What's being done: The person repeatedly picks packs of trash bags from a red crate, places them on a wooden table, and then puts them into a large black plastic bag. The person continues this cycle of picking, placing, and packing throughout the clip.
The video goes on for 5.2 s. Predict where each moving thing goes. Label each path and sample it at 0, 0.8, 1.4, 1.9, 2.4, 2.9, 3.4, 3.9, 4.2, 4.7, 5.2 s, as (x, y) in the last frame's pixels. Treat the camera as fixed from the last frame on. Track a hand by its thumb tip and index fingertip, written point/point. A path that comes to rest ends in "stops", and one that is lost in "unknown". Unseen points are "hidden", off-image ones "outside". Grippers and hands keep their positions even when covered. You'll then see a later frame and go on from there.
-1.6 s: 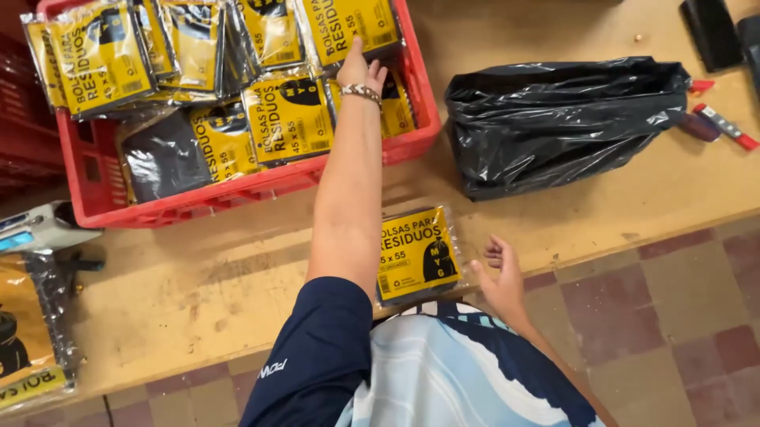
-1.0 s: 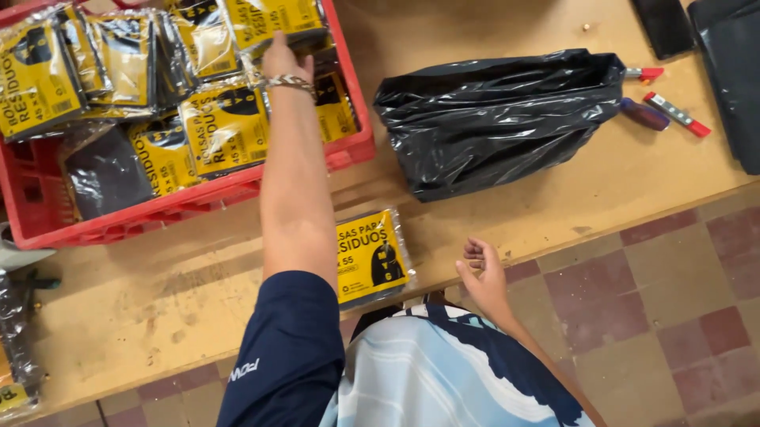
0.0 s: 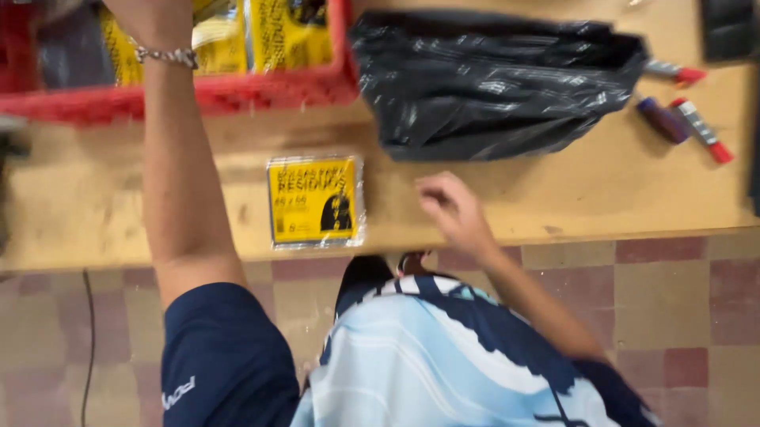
stack of yellow trash bag packs: (315, 202) (317, 208) (318, 200) (330, 209) (335, 244) (372, 230) (560, 205) (550, 202) (459, 199) (316, 224) (278, 241)
yellow trash bag pack: (287, 24) (316, 204) (317, 197) hidden hidden hidden hidden hidden hidden hidden hidden
large black plastic bag: (493, 85) (493, 85) (493, 85) (493, 85) (493, 85) (493, 85) (486, 93) (470, 103) (484, 100) stops
right hand: (422, 203)/(419, 189) (358, 201)/(357, 204) (359, 196)/(372, 206) (319, 253)/(326, 262) (319, 249)/(341, 251) (370, 248)/(383, 222) (572, 244)/(561, 223) (577, 237)/(551, 211) (487, 221)/(461, 207) (322, 237)/(333, 225) (284, 250)/(285, 229)

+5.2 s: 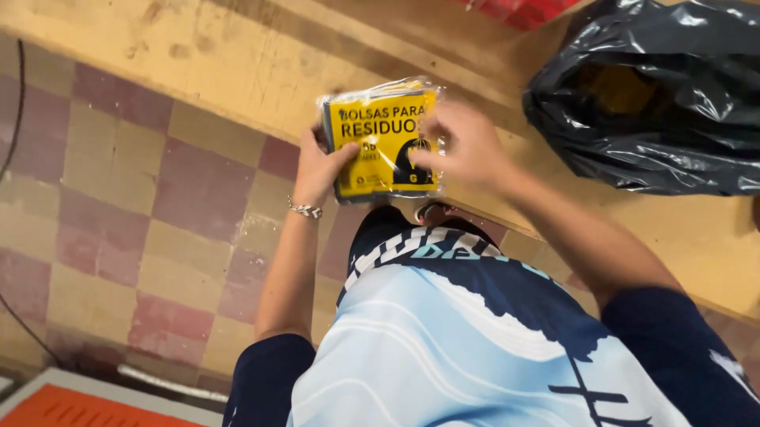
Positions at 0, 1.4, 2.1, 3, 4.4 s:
stack of yellow trash bag packs: (382, 142) (628, 158) (629, 119) (638, 89) (614, 49)
large black plastic bag: (653, 101) (679, 79) (593, 74) (704, 89) (669, 111)
left hand: (368, 145)/(331, 125) (726, 64)/(652, 78) (505, 137)/(494, 126) (717, 70)/(650, 74) (621, 45)/(615, 19)
right hand: (404, 160)/(412, 137) (640, 174)/(640, 159) (652, 136)/(636, 122) (660, 98)/(644, 83) (634, 66)/(624, 55)

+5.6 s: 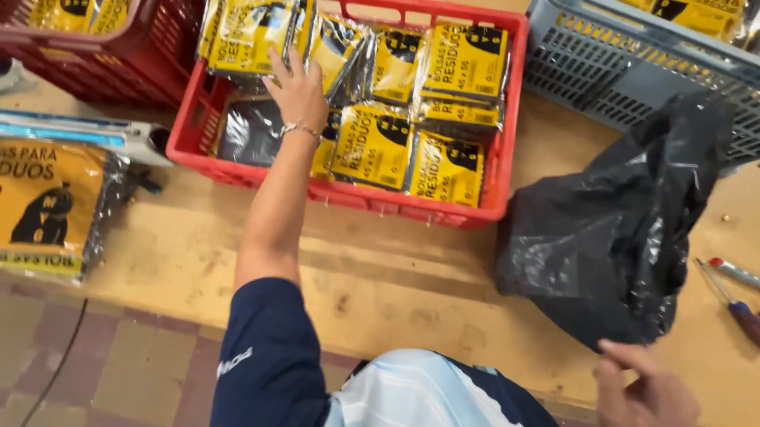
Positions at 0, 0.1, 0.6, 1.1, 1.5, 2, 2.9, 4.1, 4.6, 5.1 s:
stack of yellow trash bag packs: (259, 36) (259, 36) (258, 37) (289, 48) (296, 49) (308, 132) (360, 299) (329, 304) (356, 306) (347, 305)
yellow trash bag pack: hidden hidden hidden hidden hidden hidden hidden (396, 295) (419, 298) (423, 303)
left hand: (310, 85)/(312, 72) (321, 72)/(305, 41) (284, 38)/(276, 19) (326, 64)/(311, 44) (326, 66)/(309, 43) (294, 146)/(292, 120) (328, 298)/(320, 290) (302, 303)/(300, 286) (336, 299)/(335, 286) (327, 297)/(325, 284)
right hand: (616, 353)/(611, 341) (560, 346)/(556, 336) (466, 302)/(461, 299) (441, 297)/(435, 296) (456, 319)/(447, 317) (417, 280)/(385, 262) (402, 299)/(413, 286) (406, 301)/(419, 288) (412, 298)/(421, 288) (429, 307)/(434, 301)

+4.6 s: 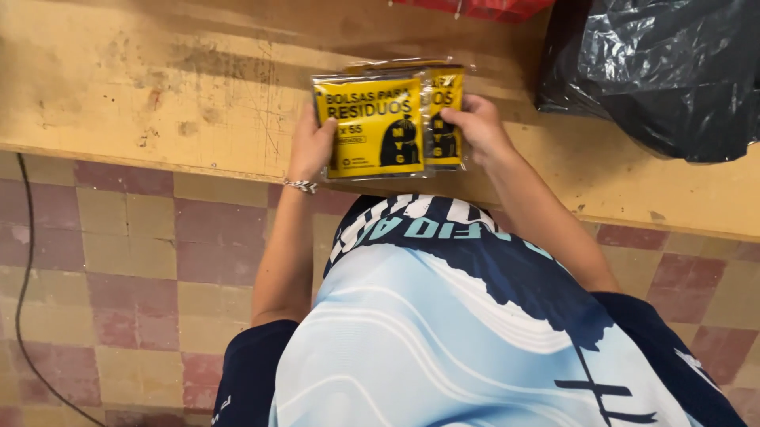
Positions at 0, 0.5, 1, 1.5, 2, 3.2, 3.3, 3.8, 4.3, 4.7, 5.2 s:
stack of yellow trash bag packs: (370, 126) (359, 125) (339, 125) (301, 117) (301, 117) (307, 116) (332, 127) (332, 127) (332, 127) (332, 127) (325, 127)
yellow trash bag pack: (439, 116) (464, 110) (443, 109) (430, 112) (455, 114) (308, 114) hidden hidden hidden hidden hidden
yellow trash bag pack: hidden hidden hidden hidden hidden hidden hidden outside outside (412, 81) (347, 101)
left hand: (342, 119)/(338, 104) (330, 116)/(324, 101) (309, 109)/(305, 102) (373, 111)/(356, 96) (422, 118)/(411, 104) (275, 98)/(242, 89) (289, 27)/(260, 6) outside outside (409, 40)/(404, 43) (255, 136)/(285, 110)
right hand: (438, 112)/(447, 101) (485, 107)/(493, 97) (380, 122)/(382, 106) (467, 121)/(488, 105) (473, 125)/(480, 120) (359, 124)/(371, 99) (391, 111)/(402, 82) (444, 113)/(455, 99) (457, 104)/(454, 100) (469, 63)/(448, 55) (402, 102)/(399, 91)

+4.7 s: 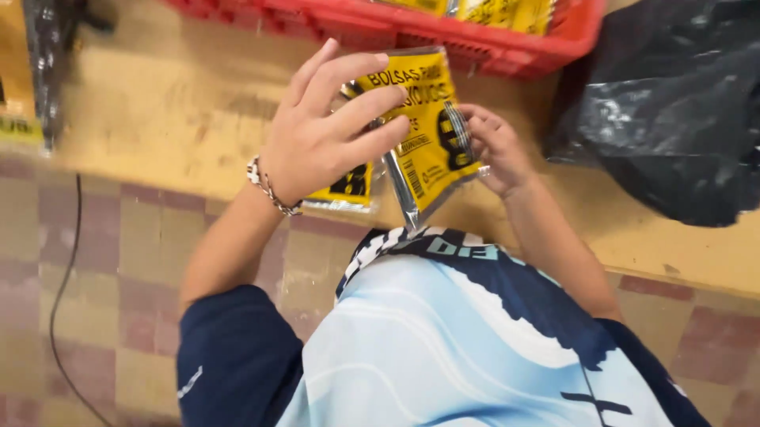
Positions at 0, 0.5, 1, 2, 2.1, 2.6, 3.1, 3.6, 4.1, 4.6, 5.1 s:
stack of yellow trash bag packs: (342, 190) (337, 180) (331, 170) (362, 162) stops
yellow trash bag pack: (422, 130) (345, 156) (331, 163) hidden hidden hidden hidden hidden hidden hidden hidden
small bunch of yellow trash bag packs: hidden hidden hidden hidden hidden outside outside outside outside (461, 159) (463, 174)
left hand: (405, 112)/(397, 120) (275, 177)/(303, 156) (289, 157)/(285, 159) outside outside outside outside outside outside (415, 189)/(421, 195) (434, 180)/(415, 171)
right hand: (470, 121)/(452, 112) (401, 159)/(400, 148) (352, 178)/(362, 174) (452, 162)/(454, 165) (450, 163)/(452, 164) (449, 159)/(451, 162) (449, 155)/(449, 157) (448, 155)/(448, 157) (462, 135)/(446, 149) (494, 178)/(511, 130) (501, 190)/(507, 184)

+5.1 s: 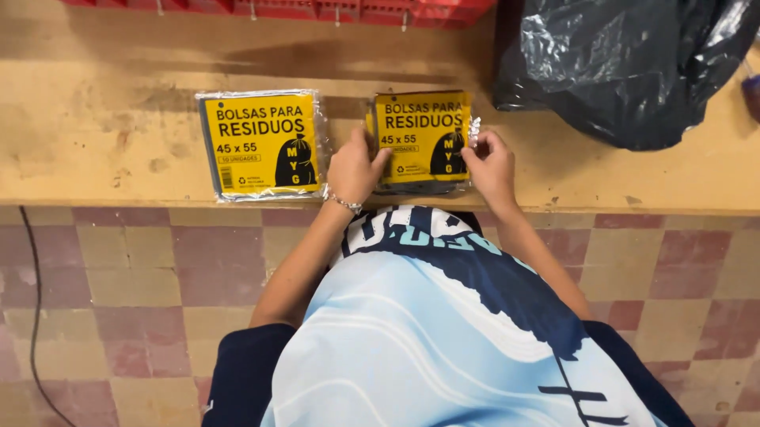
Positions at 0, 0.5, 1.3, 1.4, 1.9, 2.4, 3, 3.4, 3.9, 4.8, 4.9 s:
large black plastic bag: (617, 69) (617, 69) (617, 69) (617, 69) (617, 69) (617, 69) (617, 69) (617, 69) outside (553, 53) (553, 53)
stack of yellow trash bag packs: (261, 145) (261, 145) (261, 145) (261, 145) (261, 145) (271, 141) (259, 141) (251, 139) (234, 133) (259, 135) (256, 135)
small bunch of yellow trash bag packs: (422, 140) (434, 148) (420, 149) (423, 148) (329, 149) (265, 138) hidden hidden hidden hidden hidden
left hand: (392, 152)/(372, 145) (402, 163)/(394, 145) (391, 151)/(370, 134) (396, 154)/(376, 140) (299, 164)/(288, 143) (220, 140)/(214, 129) (219, 142)/(198, 129) (216, 141)/(204, 129) (201, 131)/(196, 124) (228, 191)/(218, 185) (246, 182)/(220, 183)
right hand: (462, 151)/(468, 144) (462, 153)/(481, 155) (449, 154)/(463, 148) (443, 159)/(458, 146) (348, 150)/(361, 135) (306, 141)/(310, 132) (516, 105)/(577, 62) outside/(756, 123) (726, 56)/(759, 19) (215, 136)/(241, 91) (221, 141)/(242, 108)

